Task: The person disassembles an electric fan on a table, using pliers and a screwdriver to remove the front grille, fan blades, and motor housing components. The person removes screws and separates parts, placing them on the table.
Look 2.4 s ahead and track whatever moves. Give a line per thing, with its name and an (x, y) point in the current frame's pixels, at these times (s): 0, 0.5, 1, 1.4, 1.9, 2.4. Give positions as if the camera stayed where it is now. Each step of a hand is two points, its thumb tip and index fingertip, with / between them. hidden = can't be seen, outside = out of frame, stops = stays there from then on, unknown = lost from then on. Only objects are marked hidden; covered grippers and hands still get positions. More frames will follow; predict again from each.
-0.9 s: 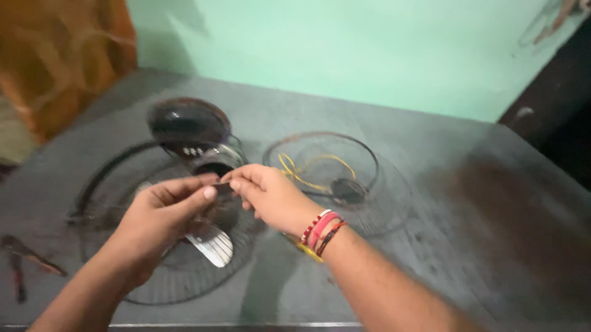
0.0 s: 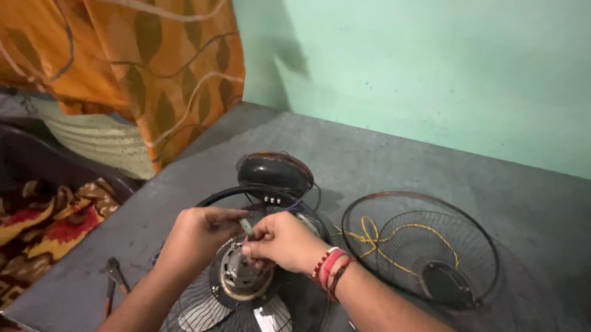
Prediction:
small flat metal bracket: (248, 228) (250, 247) (245, 248) (239, 261) stops
left hand: (237, 230)/(239, 216) (238, 245)/(240, 235) (235, 246)/(241, 235) (224, 262)/(233, 255) stops
right hand: (244, 253)/(245, 254) (253, 271)/(255, 262) (253, 274)/(256, 263) (251, 283)/(245, 275) (251, 277)/(245, 268) (254, 283)/(249, 271)

